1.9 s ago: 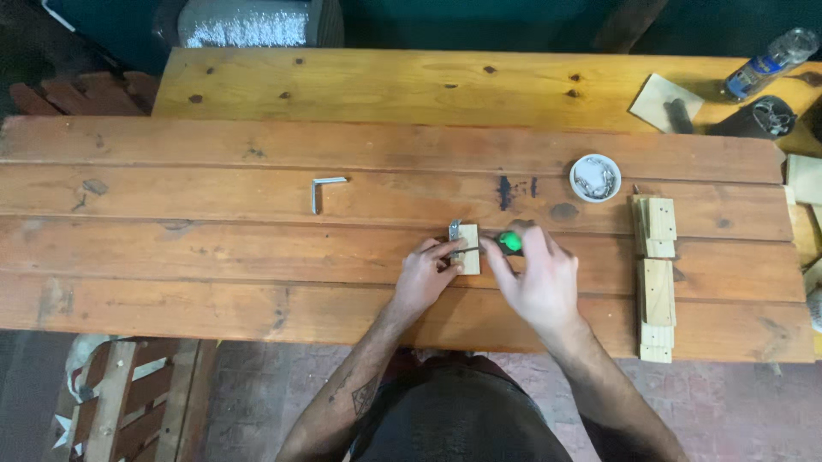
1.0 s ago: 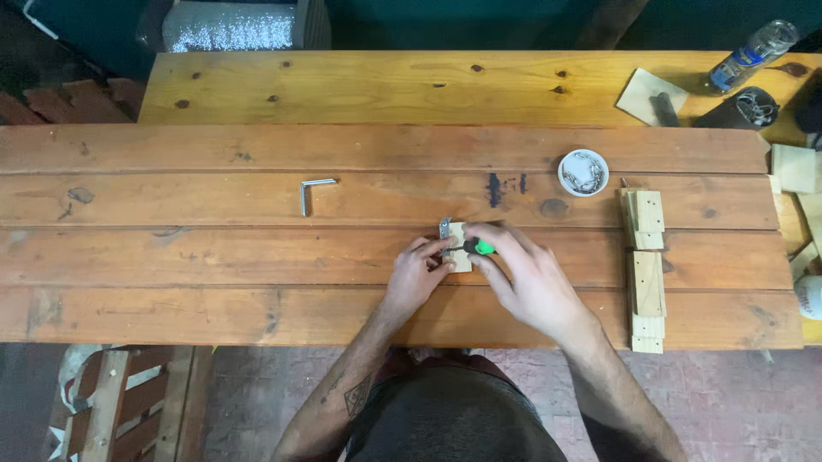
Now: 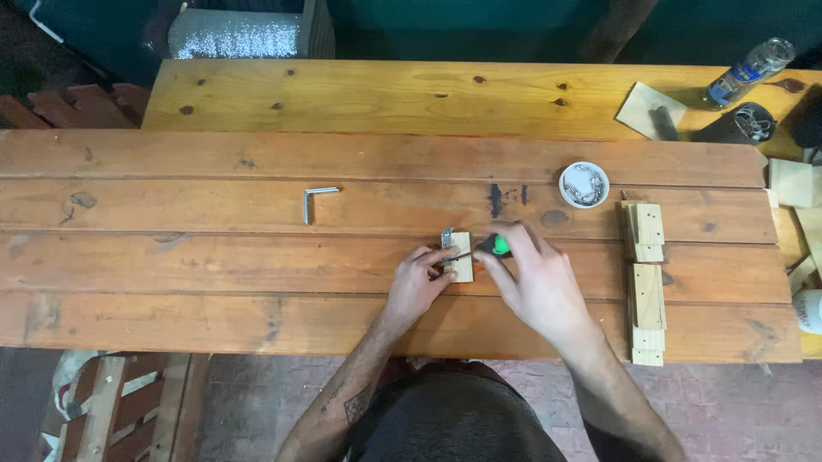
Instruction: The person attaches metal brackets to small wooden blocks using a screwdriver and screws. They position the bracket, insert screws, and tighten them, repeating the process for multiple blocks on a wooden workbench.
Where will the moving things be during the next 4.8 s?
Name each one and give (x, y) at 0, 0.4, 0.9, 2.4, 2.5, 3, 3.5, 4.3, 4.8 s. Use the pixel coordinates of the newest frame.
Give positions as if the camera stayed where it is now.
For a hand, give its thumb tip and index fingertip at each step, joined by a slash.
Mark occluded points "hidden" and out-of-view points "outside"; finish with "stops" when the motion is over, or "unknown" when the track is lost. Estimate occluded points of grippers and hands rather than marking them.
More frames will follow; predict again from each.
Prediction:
green and black screwdriver: (487, 246) (480, 234) (482, 256) (590, 280) stops
small wooden block: (460, 257) (460, 257) (461, 257) (451, 260) (450, 261) (439, 257) (427, 257) (435, 249) (436, 246)
metal corner bracket: (446, 240) (446, 241) (447, 240) (462, 246) (461, 247) (458, 244) (449, 249) stops
small wooden block: (649, 225) (649, 225) (649, 225) (666, 250) (666, 248) (540, 241) (468, 264) (458, 266) (451, 266)
left hand: (452, 277)/(454, 250) (452, 278)/(455, 250) (453, 277)/(455, 251) (448, 278)/(438, 246) (450, 277)/(436, 246) (442, 273)/(426, 236) (435, 274)/(418, 230) (437, 270)/(432, 238) (435, 264)/(438, 241)
right hand: (480, 255)/(485, 226) (485, 261)/(479, 233) (474, 270)/(480, 250) (648, 245)/(664, 244) (648, 243)/(672, 237) (545, 261)/(555, 242) (478, 278)/(474, 243) (467, 281)/(464, 262) (460, 284)/(458, 267)

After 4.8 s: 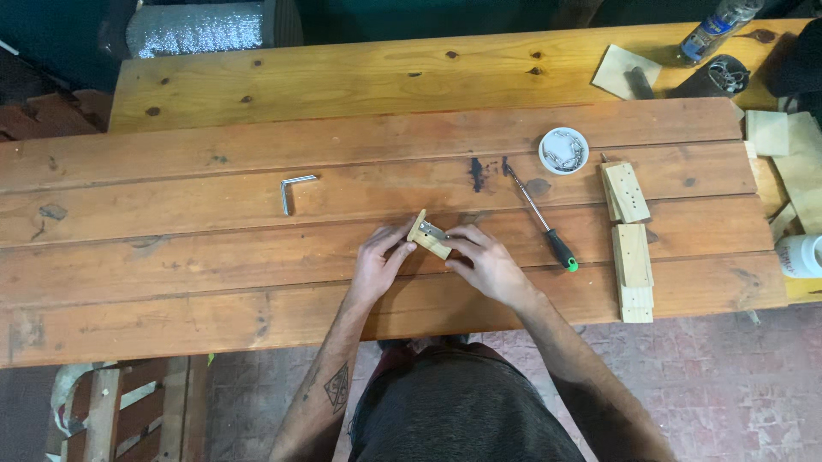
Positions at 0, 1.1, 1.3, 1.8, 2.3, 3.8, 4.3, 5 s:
small wooden block: (416, 226) (424, 209) stops
left hand: (417, 244)/(418, 220) (422, 246)/(420, 233) (424, 247)/(425, 240) (425, 249)/(429, 236) (427, 250)/(431, 236) (427, 248)/(433, 233) (427, 249)/(433, 236) (424, 250)/(433, 243)
right hand: (445, 262)/(442, 245) (440, 248)/(435, 248) (439, 246)/(436, 245) (439, 248)/(436, 246) (439, 250)/(434, 249) (441, 248)/(436, 240) (440, 248)/(435, 239) (570, 156)/(563, 151)

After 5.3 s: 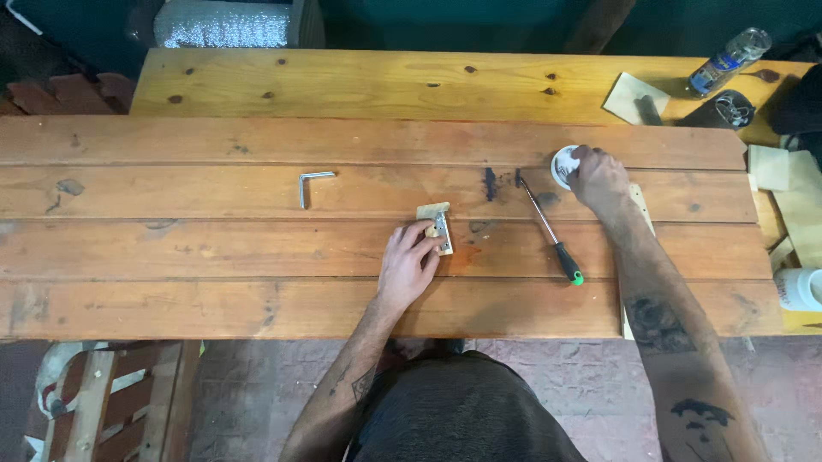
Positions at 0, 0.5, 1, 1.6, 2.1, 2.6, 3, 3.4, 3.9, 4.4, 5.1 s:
green and black screwdriver: (556, 241) (556, 241) (556, 241) (556, 241) (556, 241) (556, 241) (574, 228) (504, 218) (485, 217) (466, 213) (458, 209)
small metal screw: hidden (453, 226) (445, 226) (439, 227) (441, 228) (439, 228) (438, 227) (436, 227) (438, 226) (437, 228) hidden
left hand: (433, 251)/(443, 243) (432, 252)/(438, 245) (434, 253)/(437, 248) (444, 240)/(435, 232) (439, 233)/(438, 228) stops
right hand: (578, 172)/(575, 158) (458, 225)/(457, 217) (450, 227)/(455, 218) (440, 227)/(441, 223) (448, 237)/(443, 227) (543, 251)/(563, 226) (585, 248)/(597, 226) (527, 222)/(529, 191) (494, 219)/(495, 191) (465, 217)/(465, 194) (455, 213)/(462, 195)

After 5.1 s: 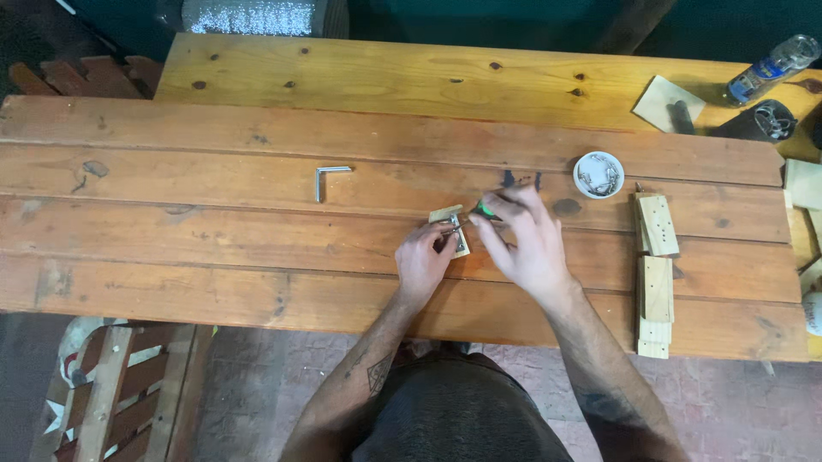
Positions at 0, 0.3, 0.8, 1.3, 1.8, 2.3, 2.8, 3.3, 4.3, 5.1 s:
green and black screwdriver: (479, 214) (486, 213) (480, 212) (484, 204) (483, 215) (489, 199) (488, 211) (484, 202) (489, 197) (495, 202)
right hand: (475, 217)/(484, 199) (485, 217)/(501, 200) (487, 218)/(479, 198) (488, 208)/(499, 188) (477, 221)/(492, 202) (503, 197)/(495, 182) (482, 218)/(482, 198) (478, 211)/(487, 195) (477, 201)/(502, 189) (482, 203)/(508, 193)

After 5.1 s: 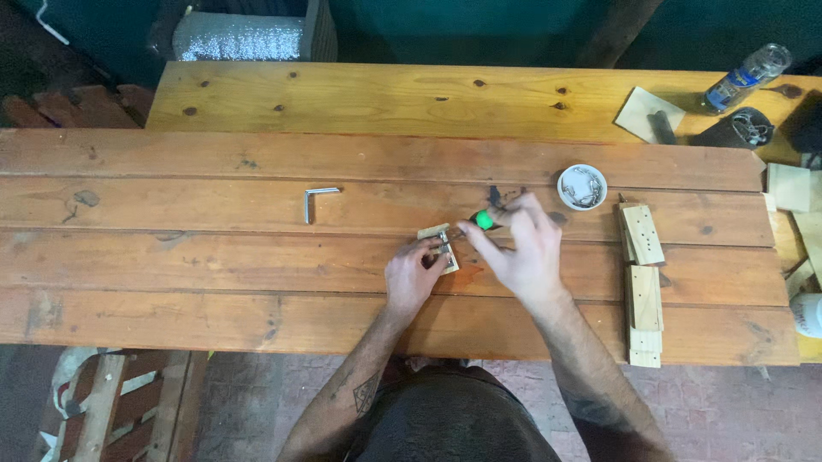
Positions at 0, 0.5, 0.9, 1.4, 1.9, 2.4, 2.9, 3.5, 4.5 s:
green and black screwdriver: (477, 223) (472, 225) (476, 224) (490, 229) (537, 234) (533, 250) stops
left hand: (447, 254)/(433, 265) (446, 255)/(432, 263) (447, 256)/(432, 265) (447, 254)/(437, 257) (446, 259)/(443, 251) stops
right hand: (464, 225)/(489, 215) (479, 229)/(479, 214) (468, 230)/(482, 217) (472, 229)/(510, 230) (561, 233)/(580, 218) (543, 275)/(566, 270) (526, 266)/(532, 265) (456, 278)/(460, 276) (583, 191)/(578, 185)

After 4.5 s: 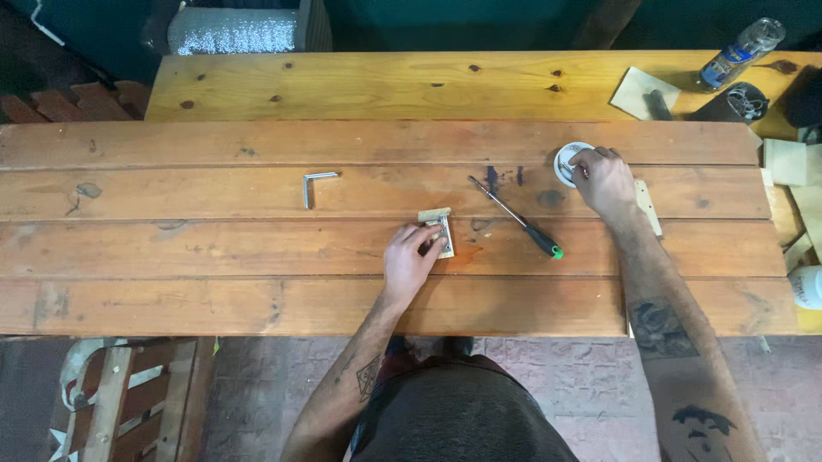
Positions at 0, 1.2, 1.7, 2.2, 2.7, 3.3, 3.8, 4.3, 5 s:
green and black screwdriver: (525, 225) (525, 225) (525, 225) (525, 225) (525, 225) (515, 228) (490, 234) (486, 236) (478, 241)
left hand: (443, 240)/(442, 229) (439, 240)/(439, 231) (443, 246)/(441, 238) (443, 249)/(441, 246) (446, 251)/(444, 247) stops
right hand: (577, 168)/(572, 163) (450, 249)/(450, 246) (452, 250)/(452, 257) (453, 248)/(447, 250) (509, 246)/(526, 224) (522, 233)/(545, 202) (500, 237)/(505, 215) (492, 241)/(503, 218) (481, 248)/(478, 229)

